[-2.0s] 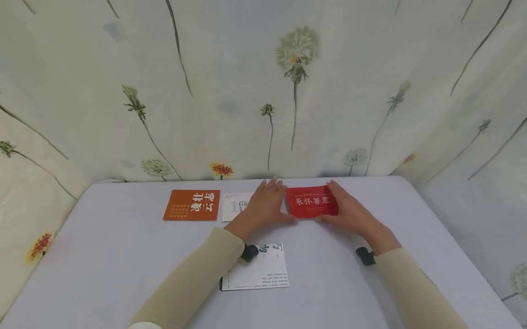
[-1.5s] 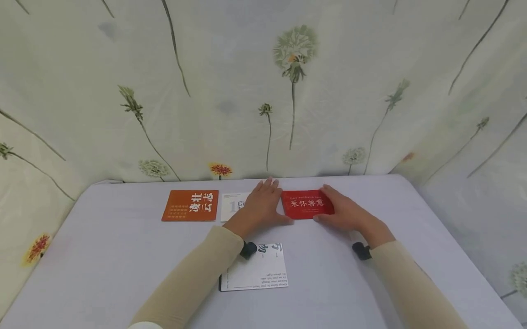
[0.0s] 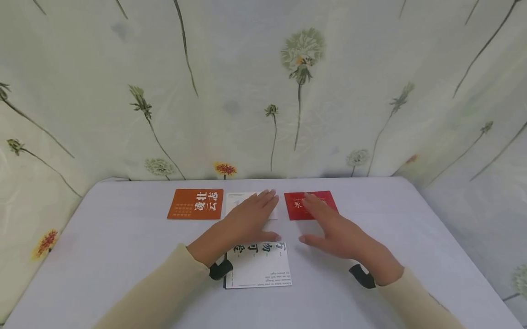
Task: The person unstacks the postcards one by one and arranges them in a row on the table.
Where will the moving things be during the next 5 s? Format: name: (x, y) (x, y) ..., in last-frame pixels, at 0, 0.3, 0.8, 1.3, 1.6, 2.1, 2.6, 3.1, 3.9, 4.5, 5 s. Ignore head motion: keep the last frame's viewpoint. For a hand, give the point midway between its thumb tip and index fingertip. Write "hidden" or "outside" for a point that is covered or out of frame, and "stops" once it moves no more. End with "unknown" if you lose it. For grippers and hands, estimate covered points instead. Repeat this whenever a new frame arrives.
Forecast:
white postcard with black calligraphy: (258, 265) (258, 265) (258, 265) (257, 265) (257, 264) (257, 263) (259, 262) (268, 255) (302, 246) (325, 244) (327, 245)
right hand: (310, 218) (298, 238) (288, 259) (287, 262) (287, 261) (287, 261) (287, 260) (297, 253) (326, 245) (344, 244) (346, 243)

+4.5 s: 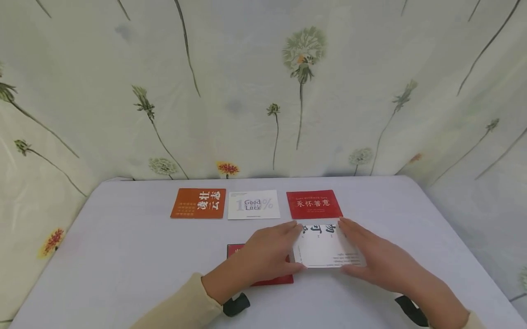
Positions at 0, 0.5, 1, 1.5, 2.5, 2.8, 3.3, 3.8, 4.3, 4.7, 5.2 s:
red postcard with two lines of characters: (260, 264) (260, 264) (260, 264) (260, 264) (260, 264) (260, 264) (260, 264) (253, 258) (254, 260) (254, 259) (251, 257)
right hand: (347, 244) (348, 242) (345, 243) (347, 243) (336, 239) (323, 243) (298, 257) (292, 261) (291, 263) (291, 261) (289, 258)

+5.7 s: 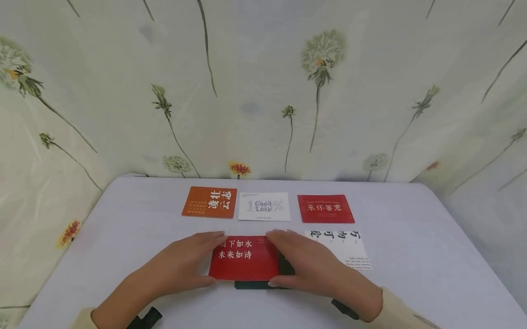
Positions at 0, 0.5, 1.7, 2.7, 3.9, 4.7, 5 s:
red postcard with two lines of characters: (245, 258) (219, 249) (196, 243) stops
glossy dark green postcard with fine print: (268, 281) (268, 281) (268, 281) (268, 281) (268, 281) (264, 264) (264, 263)
left hand: (234, 258) (209, 250) (192, 240) (204, 241) (257, 266) stops
right hand: (279, 258) (254, 252) (229, 248) (239, 244) (299, 266) stops

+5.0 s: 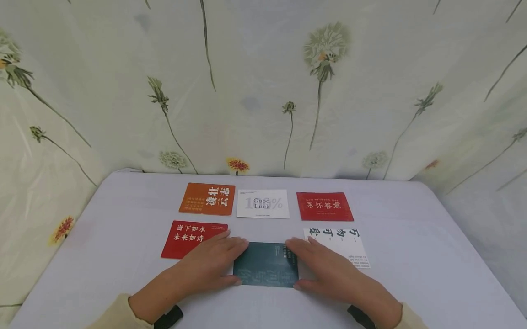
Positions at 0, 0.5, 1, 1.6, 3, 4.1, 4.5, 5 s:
glossy dark green postcard with fine print: (266, 264) (266, 257) (266, 249) (265, 250) stops
left hand: (255, 262) (255, 256) (255, 249) stops
right hand: (299, 263) (298, 257) (298, 250) (297, 250) (292, 250) (287, 252) stops

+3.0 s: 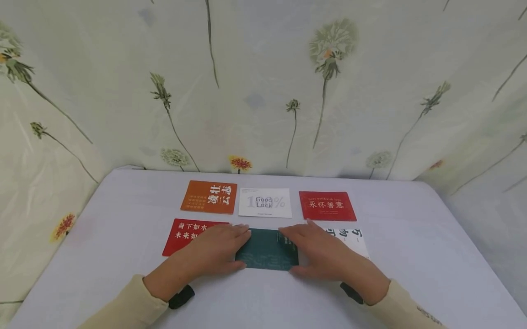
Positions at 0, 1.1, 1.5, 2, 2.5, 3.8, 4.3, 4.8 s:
glossy dark green postcard with fine print: (267, 249) (266, 251) (266, 251) (265, 252) (266, 265) (265, 305) stops
left hand: (259, 249) (259, 249) (260, 250) (258, 250) (260, 262) (257, 302) (254, 303) (253, 305)
right hand: (295, 250) (289, 252) (291, 252) (292, 254) (295, 267) (294, 311) (294, 314) (295, 315)

